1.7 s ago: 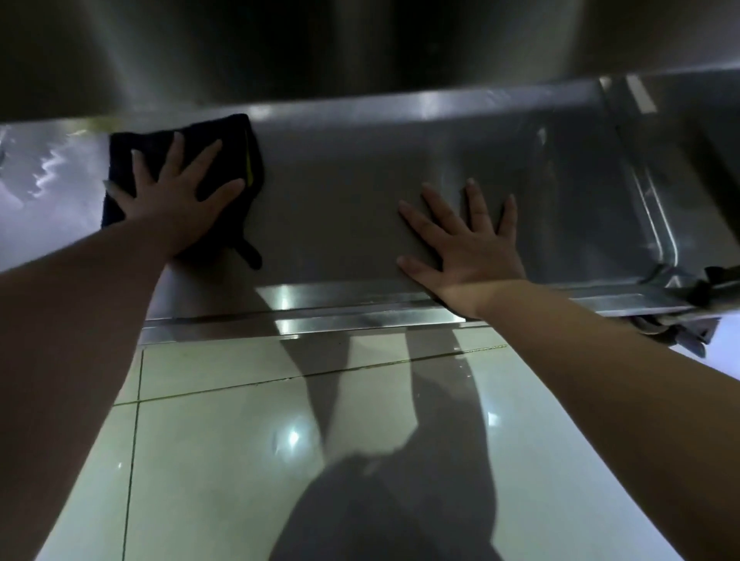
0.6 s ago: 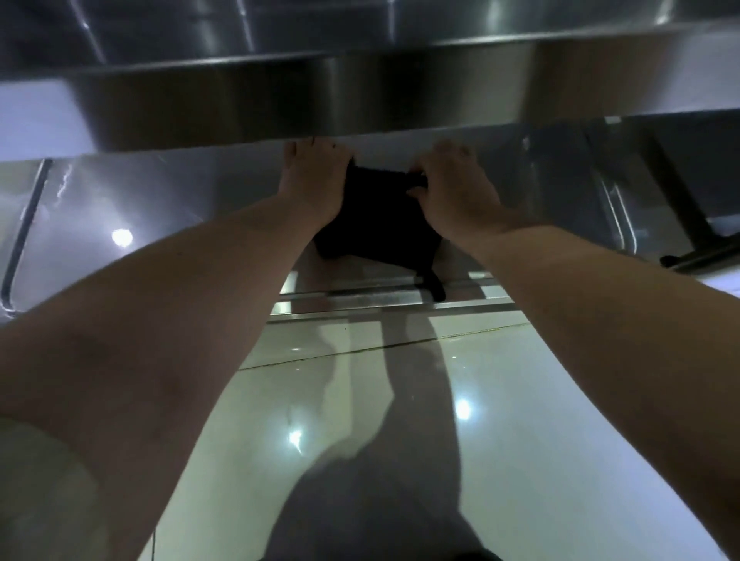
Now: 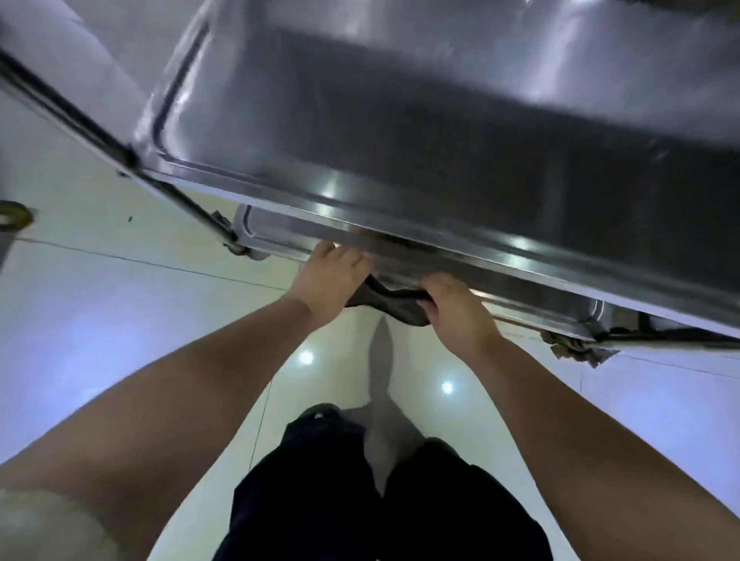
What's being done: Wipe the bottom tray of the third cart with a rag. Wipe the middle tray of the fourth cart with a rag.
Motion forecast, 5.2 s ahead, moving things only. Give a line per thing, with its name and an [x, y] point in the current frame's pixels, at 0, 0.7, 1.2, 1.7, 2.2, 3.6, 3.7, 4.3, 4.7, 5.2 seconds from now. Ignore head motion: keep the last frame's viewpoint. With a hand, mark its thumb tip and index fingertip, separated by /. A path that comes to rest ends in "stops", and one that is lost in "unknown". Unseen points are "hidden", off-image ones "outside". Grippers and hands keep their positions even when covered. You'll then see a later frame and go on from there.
dark gray and yellow rag: [390, 301] hidden hidden hidden hidden hidden hidden hidden outside outside

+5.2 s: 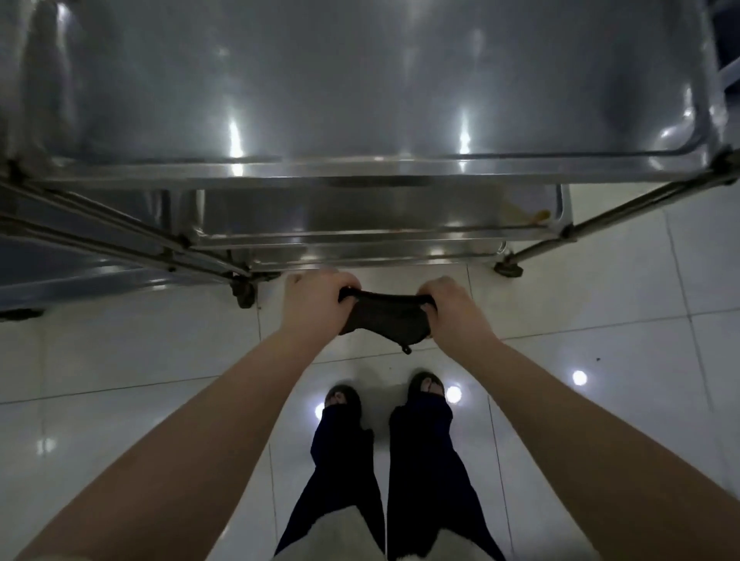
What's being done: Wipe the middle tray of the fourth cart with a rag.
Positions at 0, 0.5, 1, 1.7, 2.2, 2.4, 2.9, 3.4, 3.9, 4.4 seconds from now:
dark gray and yellow rag: [387, 318] [428, 200] [430, 210] [504, 198] [457, 201] [503, 206] [505, 221] [506, 229] [535, 215] [452, 203]
left hand: [351, 290]/[359, 284] [401, 226]/[405, 216] [372, 184]/[371, 162] [385, 184]/[387, 162] [384, 185]/[386, 163] [400, 181]/[398, 159] [418, 187]/[419, 165] [418, 189]/[417, 166] [358, 177]/[360, 157] [351, 180]/[354, 160]
right hand: [429, 299]/[418, 297] [459, 227]/[454, 217] [392, 215]/[393, 188] [465, 190]/[474, 165] [422, 199]/[428, 171] [465, 197]/[479, 172] [470, 216]/[478, 191] [475, 225]/[482, 201] [504, 210]/[516, 187] [417, 205]/[424, 176]

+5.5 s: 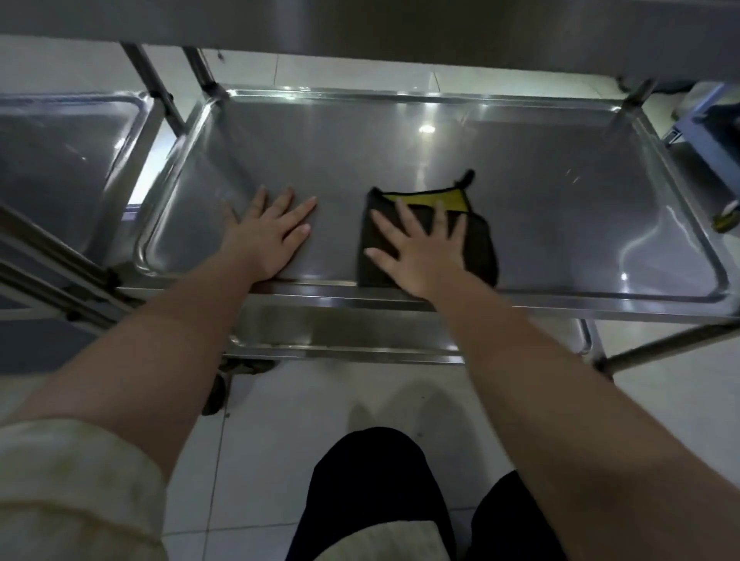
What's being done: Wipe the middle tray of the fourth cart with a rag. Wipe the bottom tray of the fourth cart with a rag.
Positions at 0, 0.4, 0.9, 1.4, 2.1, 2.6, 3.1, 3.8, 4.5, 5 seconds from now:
dark gray and yellow rag: [425, 241] [536, 246] [425, 244] [370, 248] [163, 251] [207, 256] [328, 267] [349, 279] [370, 271] [611, 383]
left hand: [305, 224]/[311, 196] [308, 226]/[311, 198] [291, 230]/[297, 202] [292, 233]/[294, 196] [228, 238]/[201, 211] [282, 257]/[258, 218] [396, 281]/[376, 235] [408, 291]/[390, 249] [324, 293]/[335, 271] [554, 365]/[574, 350]
right hand: [370, 246]/[380, 208] [484, 247]/[491, 211] [372, 252]/[379, 213] [309, 257]/[322, 218] [408, 253]/[414, 220] [409, 255]/[414, 221] [415, 255]/[418, 221] [432, 242]/[427, 223] [412, 274]/[392, 255] [670, 372]/[643, 355]

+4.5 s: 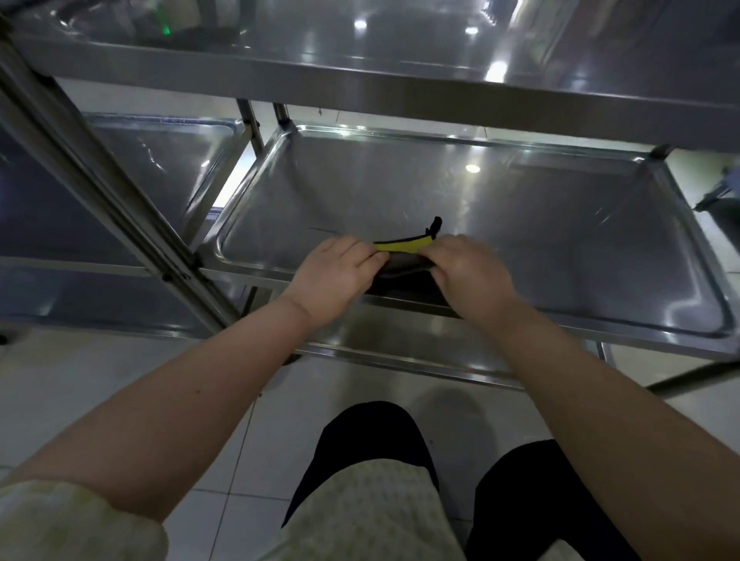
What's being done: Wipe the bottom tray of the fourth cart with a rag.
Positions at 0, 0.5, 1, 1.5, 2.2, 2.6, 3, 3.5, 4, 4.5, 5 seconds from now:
dark gray and yellow rag: [404, 259] [591, 363] [571, 393] [564, 334] [553, 356] [523, 362] [546, 371] [544, 335] [536, 305] [559, 361] [518, 358]
left hand: [366, 271]/[377, 255] [544, 342]/[561, 332] [551, 370]/[552, 364] [543, 354]/[551, 345] [496, 328]/[496, 309] [485, 325]/[495, 308] [492, 327]/[498, 310] [488, 323]/[491, 304] [482, 323]/[486, 301] [476, 317]/[478, 300] [457, 318]/[466, 303]
right hand: [437, 265]/[423, 250] [644, 360]/[623, 345] [604, 385]/[595, 375] [590, 361]/[579, 348] [531, 350]/[537, 327] [493, 360]/[503, 334] [518, 367]/[529, 342] [519, 329]/[530, 309] [510, 299]/[521, 282] [534, 361]/[538, 335] [491, 358]/[499, 332]

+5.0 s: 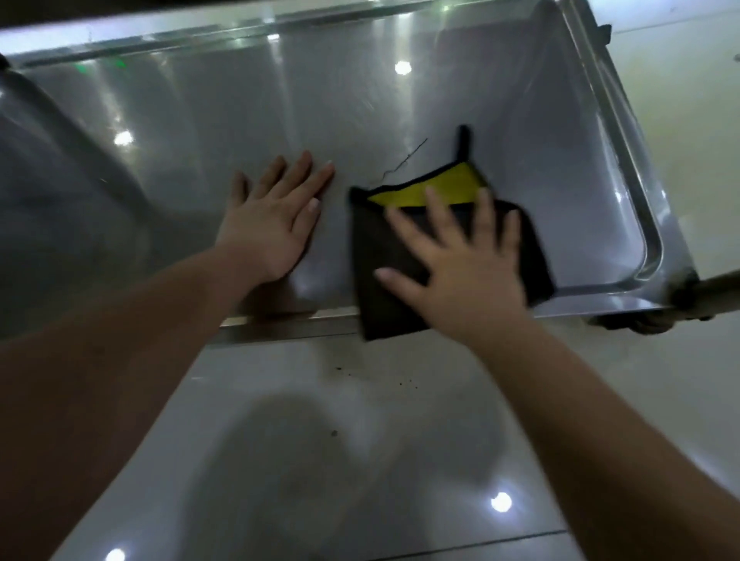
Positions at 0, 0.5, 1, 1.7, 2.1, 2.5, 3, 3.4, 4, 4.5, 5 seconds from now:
dark gray and yellow rag: [447, 251] [358, 156] [520, 190] [454, 224] [329, 241] [189, 241] [248, 258] [231, 267] [213, 246] [92, 200] [163, 174]
left hand: [311, 197]/[327, 159] [278, 193]/[265, 144] [283, 191]/[276, 151] [264, 189]/[263, 158] [345, 247]/[349, 189] [261, 255]/[241, 198] [325, 286]/[309, 221] [313, 297]/[293, 232] [285, 275]/[277, 213] [168, 201]/[151, 162] [233, 187]/[218, 143]
right hand: [384, 269]/[398, 201] [300, 167]/[318, 119] [450, 184]/[485, 140] [389, 223]/[422, 169] [414, 210]/[425, 172] [374, 253]/[398, 195] [379, 250]/[399, 196] [341, 231]/[348, 184] [308, 245]/[315, 195] [302, 242]/[313, 193] [307, 240]/[332, 187]

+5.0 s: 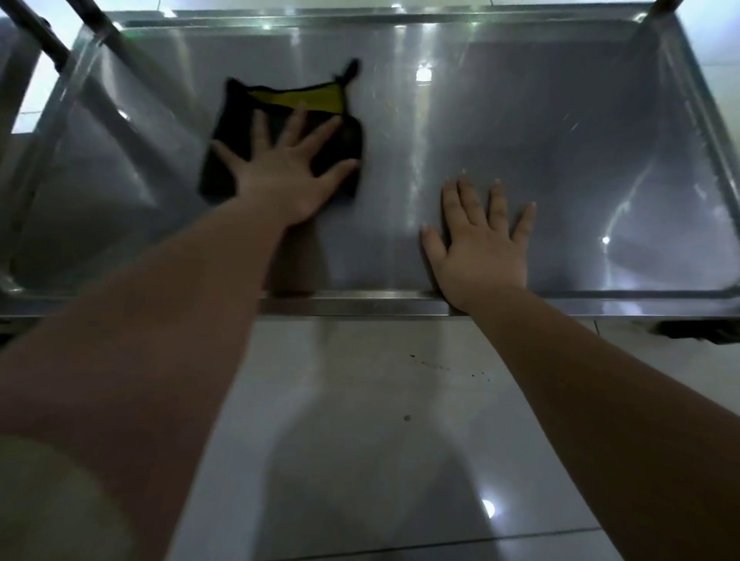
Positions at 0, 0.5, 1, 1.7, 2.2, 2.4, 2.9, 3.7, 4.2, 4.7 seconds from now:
dark gray and yellow rag: [284, 146] [335, 182] [161, 209] [55, 244] [67, 248] [65, 249] [125, 268] [55, 242] [89, 178] [58, 293]
left hand: [355, 165]/[335, 123] [414, 209]/[391, 161] [239, 224]/[219, 174] [144, 250]/[122, 198] [160, 261]/[134, 205] [155, 258]/[131, 203] [209, 283]/[181, 225] [146, 253]/[110, 202] [172, 194]/[146, 147] [141, 320]/[118, 256]
right hand: [427, 223]/[450, 176] [424, 224]/[436, 179] [317, 225]/[317, 173] [312, 224]/[320, 180] [311, 225]/[323, 181] [286, 222]/[288, 182] [246, 230]/[248, 187] stops

